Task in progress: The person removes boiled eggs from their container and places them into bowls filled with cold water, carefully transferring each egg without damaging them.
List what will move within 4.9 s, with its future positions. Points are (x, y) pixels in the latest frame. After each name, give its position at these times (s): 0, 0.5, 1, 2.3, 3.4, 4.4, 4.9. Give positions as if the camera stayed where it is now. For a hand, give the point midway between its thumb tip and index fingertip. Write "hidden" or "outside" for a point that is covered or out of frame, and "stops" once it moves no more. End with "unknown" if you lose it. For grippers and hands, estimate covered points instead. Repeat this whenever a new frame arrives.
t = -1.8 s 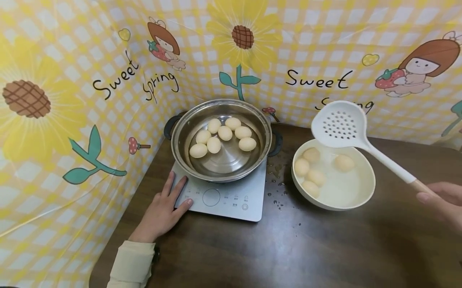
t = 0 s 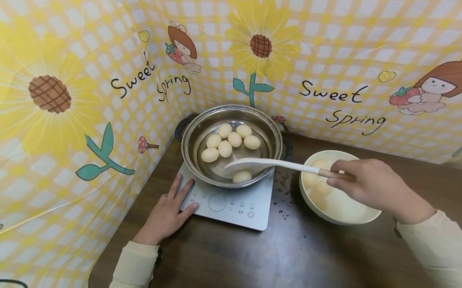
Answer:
white slotted spoon: (274, 162) (263, 166) (255, 166) (298, 154) (384, 168) (289, 140) (281, 146)
pale boiled egg: (242, 177) (231, 176) (221, 173) (287, 145) (338, 181) stops
pale boiled egg: (252, 142) (252, 142) (252, 142) (252, 142) (252, 142) (252, 142) (256, 155)
right hand: (320, 181) (305, 180) (300, 180) (352, 183) (425, 219) (336, 175) (325, 173)

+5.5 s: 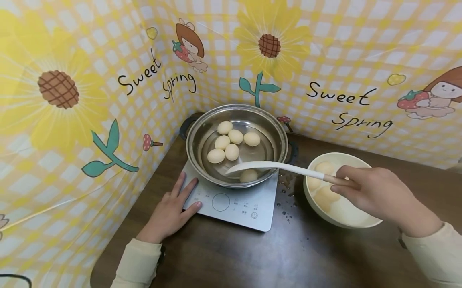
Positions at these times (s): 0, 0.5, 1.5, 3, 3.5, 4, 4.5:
white slotted spoon: (276, 165) (265, 165) (262, 164) (372, 195) (395, 185) (396, 171) (327, 146)
pale boiled egg: (248, 175) (235, 176) (231, 152) (362, 183) (354, 183) (357, 216) (357, 216)
right hand: (326, 187) (304, 179) (306, 178) (420, 238) (439, 235) (428, 220) (371, 191)

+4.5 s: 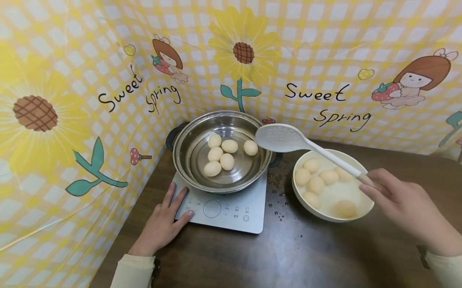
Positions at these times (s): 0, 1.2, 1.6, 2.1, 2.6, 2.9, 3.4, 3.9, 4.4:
white slotted spoon: (308, 144) (276, 145) (275, 152) (266, 164) (255, 168) (251, 170) (246, 170) (245, 169) (244, 165)
pale boiled egg: (250, 147) (252, 157) (252, 167) (237, 180) (223, 181) (219, 179) (214, 179) (229, 160) (232, 155)
right hand: (352, 184) (316, 162) (318, 167) (309, 177) (297, 179) (291, 180) (285, 179) (286, 180) (289, 179)

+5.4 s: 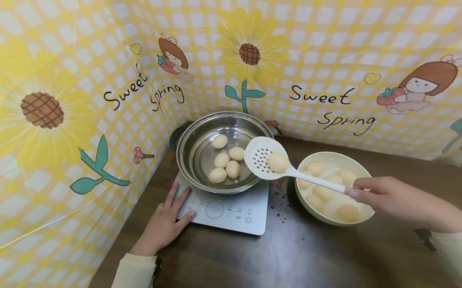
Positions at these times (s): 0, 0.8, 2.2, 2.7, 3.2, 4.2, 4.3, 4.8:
white slotted spoon: (293, 172) (327, 186) hidden hidden (364, 166) (270, 154) (269, 154) (264, 158)
pale boiled egg: (278, 162) (315, 173) hidden (347, 192) stops
right hand: (343, 196) (383, 219) unknown

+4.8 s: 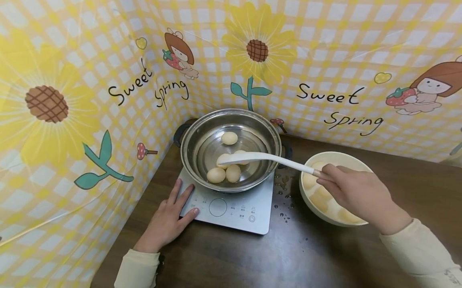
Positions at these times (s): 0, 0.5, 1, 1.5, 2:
white slotted spoon: (270, 157) (268, 165) (264, 168) stops
pale boiled egg: (233, 173) (231, 182) (237, 180) (234, 179) (233, 168)

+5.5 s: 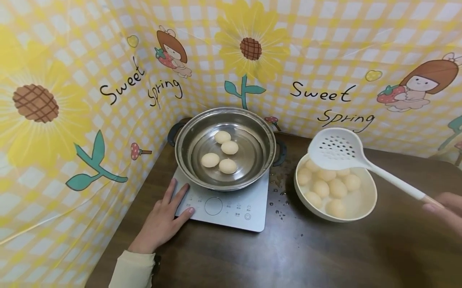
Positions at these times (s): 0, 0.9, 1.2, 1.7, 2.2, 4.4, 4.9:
white slotted spoon: (364, 162) (267, 147) (263, 151) (258, 164) (256, 165) hidden hidden
pale boiled egg: (227, 166) (227, 166) (227, 166) (226, 182) (228, 177) hidden (349, 204)
right hand: (411, 203) (310, 176) (306, 177) (301, 183) (303, 182) unknown

